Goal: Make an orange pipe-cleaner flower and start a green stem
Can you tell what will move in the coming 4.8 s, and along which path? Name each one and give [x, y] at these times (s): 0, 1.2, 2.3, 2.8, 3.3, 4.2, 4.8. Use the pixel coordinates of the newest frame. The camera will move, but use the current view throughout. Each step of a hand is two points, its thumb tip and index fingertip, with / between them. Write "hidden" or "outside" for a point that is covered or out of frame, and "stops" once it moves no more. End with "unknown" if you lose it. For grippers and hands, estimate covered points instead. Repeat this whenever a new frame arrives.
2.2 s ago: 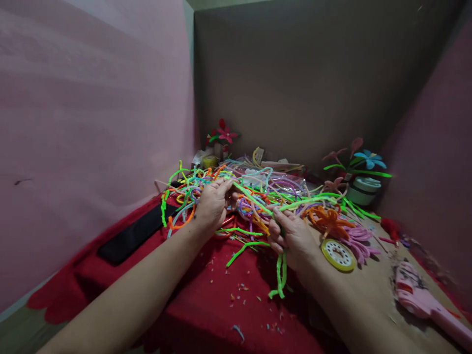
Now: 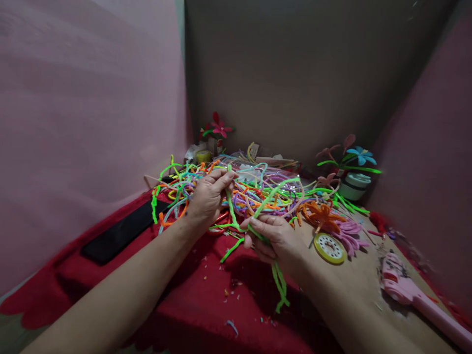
bundle of green pipe cleaners: [249, 226] [238, 216] [232, 216] [234, 211] [235, 206] [239, 209] [233, 206]
left hand: [236, 176]/[236, 179] [217, 147]/[221, 154] [211, 143]/[216, 151] [211, 143]/[215, 149] [210, 138]/[204, 127] [214, 118]/[205, 102] [196, 110]/[189, 100]
right hand: [250, 220]/[244, 227] [248, 233]/[241, 224] [241, 244]/[246, 248] [254, 222]/[260, 239] [245, 234]/[239, 249] [268, 306]/[252, 292] [277, 316]/[267, 311]

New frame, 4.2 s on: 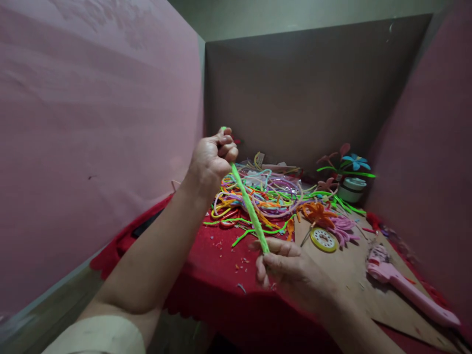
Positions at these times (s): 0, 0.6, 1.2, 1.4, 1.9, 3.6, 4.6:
bundle of green pipe cleaners: [246, 197] [242, 196] [241, 208] [253, 196] [250, 209] [264, 207] [259, 198]
left hand: [229, 138]/[224, 130] [217, 133]/[213, 128] [223, 139]/[219, 130] [225, 139]/[220, 130] [238, 153]/[235, 149] [267, 188]/[268, 194] [265, 194]/[261, 199]
right hand: [264, 257]/[254, 251] [269, 262]/[264, 264] [263, 282]/[270, 305] [273, 267]/[272, 273] [275, 201]/[253, 209] [263, 205]/[263, 204] [259, 208]/[257, 211]

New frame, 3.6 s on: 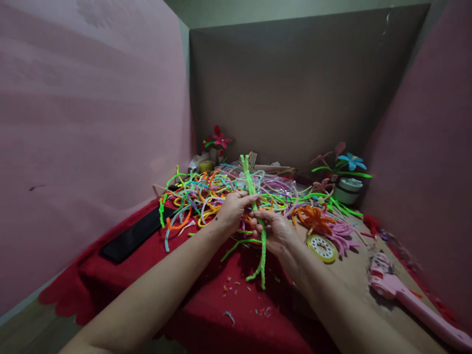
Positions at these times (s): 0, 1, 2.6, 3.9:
bundle of green pipe cleaners: [257, 216] [252, 206] [234, 195] [250, 194]
left hand: [260, 195]/[261, 201] [258, 201]/[254, 207] [240, 189]/[233, 194] [258, 199]/[253, 207]
right hand: [256, 215]/[255, 214] [251, 218]/[249, 221] [243, 237]/[242, 239] [245, 226]/[246, 231]

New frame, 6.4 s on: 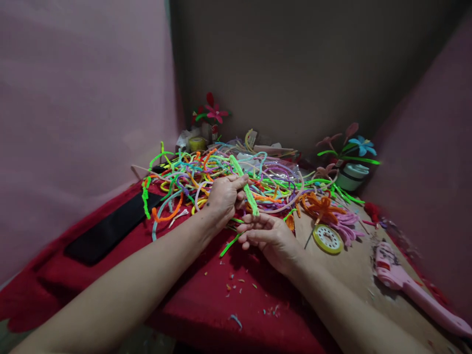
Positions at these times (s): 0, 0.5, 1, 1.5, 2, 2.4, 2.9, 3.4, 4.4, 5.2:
bundle of green pipe cleaners: [246, 188] [250, 189] [250, 190] [249, 190] [251, 192] [253, 192] [257, 190] [256, 193] [265, 227] [270, 246]
left hand: [252, 174]/[250, 183] [258, 177]/[254, 188] [260, 180]/[256, 191] [257, 177]/[254, 187] [259, 180]/[256, 191] [261, 183]/[256, 194] [266, 190]/[254, 203] [265, 186]/[252, 194] [270, 194]/[259, 200] [252, 175]/[249, 182]
right hand: [249, 234]/[248, 221] [253, 217]/[263, 215] [256, 222]/[256, 224] [260, 214]/[255, 212] [253, 221]/[256, 226] [259, 216]/[254, 216] [251, 224]/[258, 229] [252, 220]/[250, 228] [260, 210]/[257, 215] [255, 217]/[256, 227]

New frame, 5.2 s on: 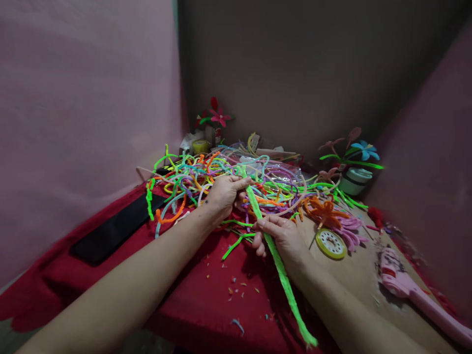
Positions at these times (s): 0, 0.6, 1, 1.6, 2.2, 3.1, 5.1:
bundle of green pipe cleaners: [273, 250] [276, 246] [276, 246] [276, 248] [274, 254] [284, 262] [284, 270]
left hand: [255, 178]/[251, 185] [262, 198]/[255, 202] [260, 192]/[256, 198] [258, 189]/[255, 196] [260, 189]/[252, 197] [268, 211]/[268, 209] [214, 224]/[216, 226]
right hand: [257, 220]/[258, 230] [262, 218]/[261, 224] [263, 218]/[261, 224] [262, 218]/[259, 224] [263, 220]/[260, 223] [268, 213]/[267, 219] [267, 218]/[267, 219]

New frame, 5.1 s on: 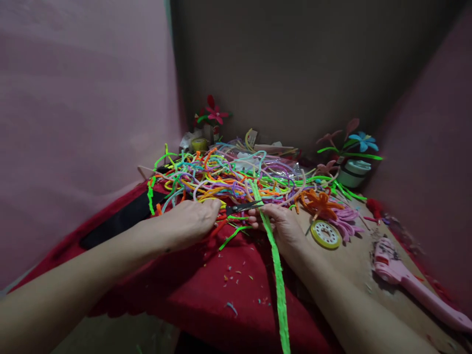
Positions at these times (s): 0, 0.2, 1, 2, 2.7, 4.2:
red-handled scissors: [232, 209] [231, 209] [230, 210] [234, 214] [221, 197] hidden
left hand: [210, 216]/[212, 219] [209, 213]/[212, 216] [202, 217]/[209, 215] [207, 220]/[213, 221] [218, 207]/[216, 206] [258, 189]/[247, 200]
right hand: [260, 210]/[260, 211] [260, 209]/[260, 210] [261, 208]/[261, 212] [256, 212]/[259, 216] [260, 207]/[261, 211] [254, 209]/[250, 214]

